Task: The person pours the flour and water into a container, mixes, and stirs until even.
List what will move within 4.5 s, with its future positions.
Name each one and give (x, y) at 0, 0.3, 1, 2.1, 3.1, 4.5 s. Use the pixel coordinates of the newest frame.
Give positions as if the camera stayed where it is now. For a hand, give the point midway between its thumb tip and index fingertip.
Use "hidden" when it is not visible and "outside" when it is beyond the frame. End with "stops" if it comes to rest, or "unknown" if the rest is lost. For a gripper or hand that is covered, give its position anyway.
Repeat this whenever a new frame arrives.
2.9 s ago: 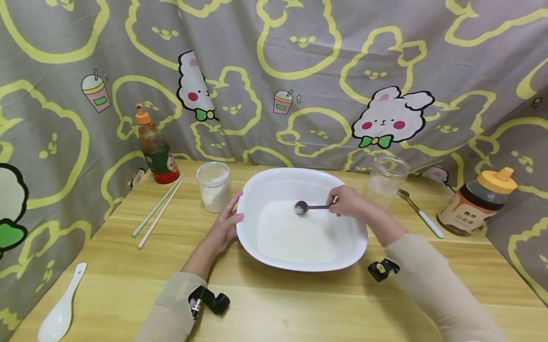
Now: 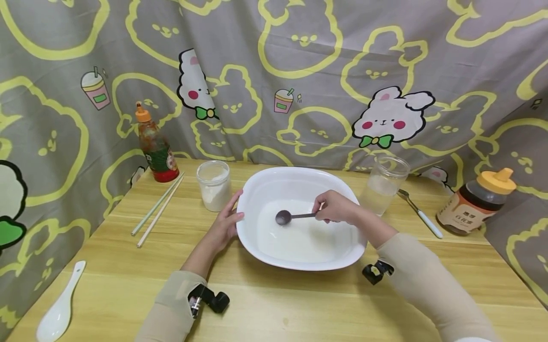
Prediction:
dark brown long-handled spoon: (302, 216) (322, 216) (298, 212) (302, 211) (313, 205) (317, 206)
right hand: (317, 218) (339, 218) (314, 217) (317, 215) (327, 209) (331, 211)

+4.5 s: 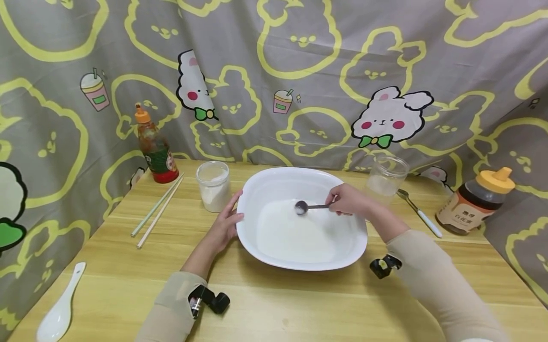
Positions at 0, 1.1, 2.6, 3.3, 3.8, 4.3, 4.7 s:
dark brown long-handled spoon: (317, 206) (336, 209) (339, 219) (291, 217) (327, 244) (329, 207) (298, 210)
right hand: (331, 211) (351, 211) (356, 215) (307, 219) (346, 237) (344, 209) (312, 215)

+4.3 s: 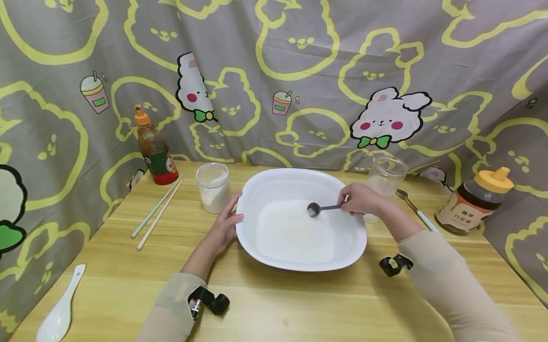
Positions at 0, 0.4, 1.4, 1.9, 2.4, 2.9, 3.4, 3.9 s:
dark brown long-handled spoon: (328, 207) (298, 211) (312, 203) (290, 232) (339, 238) (322, 211) (324, 239) (326, 207)
right hand: (343, 210) (311, 216) (324, 208) (308, 233) (358, 232) (338, 214) (344, 234) (339, 210)

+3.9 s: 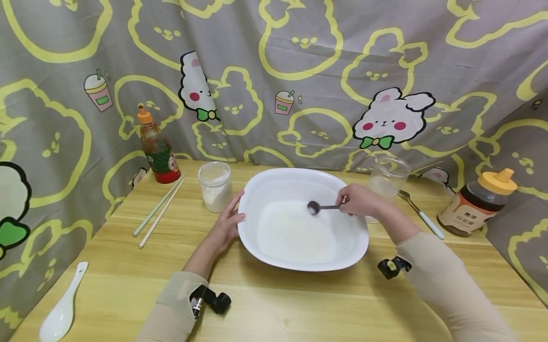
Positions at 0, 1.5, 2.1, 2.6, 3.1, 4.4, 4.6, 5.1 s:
dark brown long-handled spoon: (328, 207) (327, 207) (289, 232) (336, 239) (320, 206) (334, 215) (318, 206) (292, 231)
right hand: (342, 210) (341, 207) (307, 231) (356, 233) (332, 211) (348, 215) (330, 210) (310, 232)

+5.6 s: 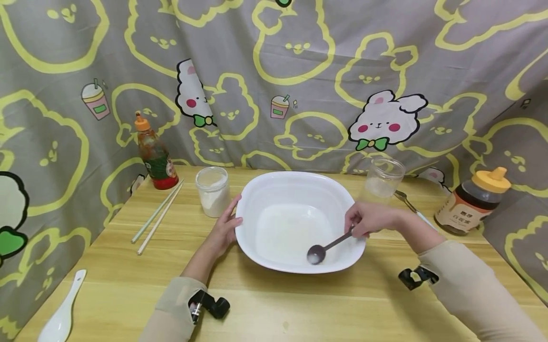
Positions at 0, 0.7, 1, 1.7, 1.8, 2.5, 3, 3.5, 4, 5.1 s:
dark brown long-handled spoon: (334, 243) (307, 208) (289, 229) (341, 233) (341, 224) (292, 214) (310, 248) (329, 214) (309, 238) (319, 223)
right hand: (352, 236) (318, 213) (306, 232) (358, 226) (357, 218) (306, 218) (329, 242) (342, 217) (328, 236) (337, 226)

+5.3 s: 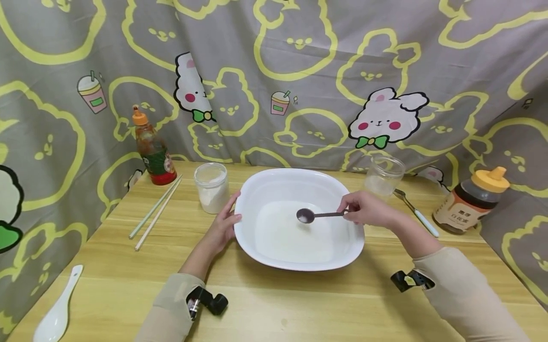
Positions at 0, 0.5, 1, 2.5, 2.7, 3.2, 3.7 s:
dark brown long-handled spoon: (325, 215) (333, 198) (360, 188) (396, 238) stops
right hand: (343, 218) (356, 204) (386, 201) (423, 254) (420, 255) (411, 255) (413, 253)

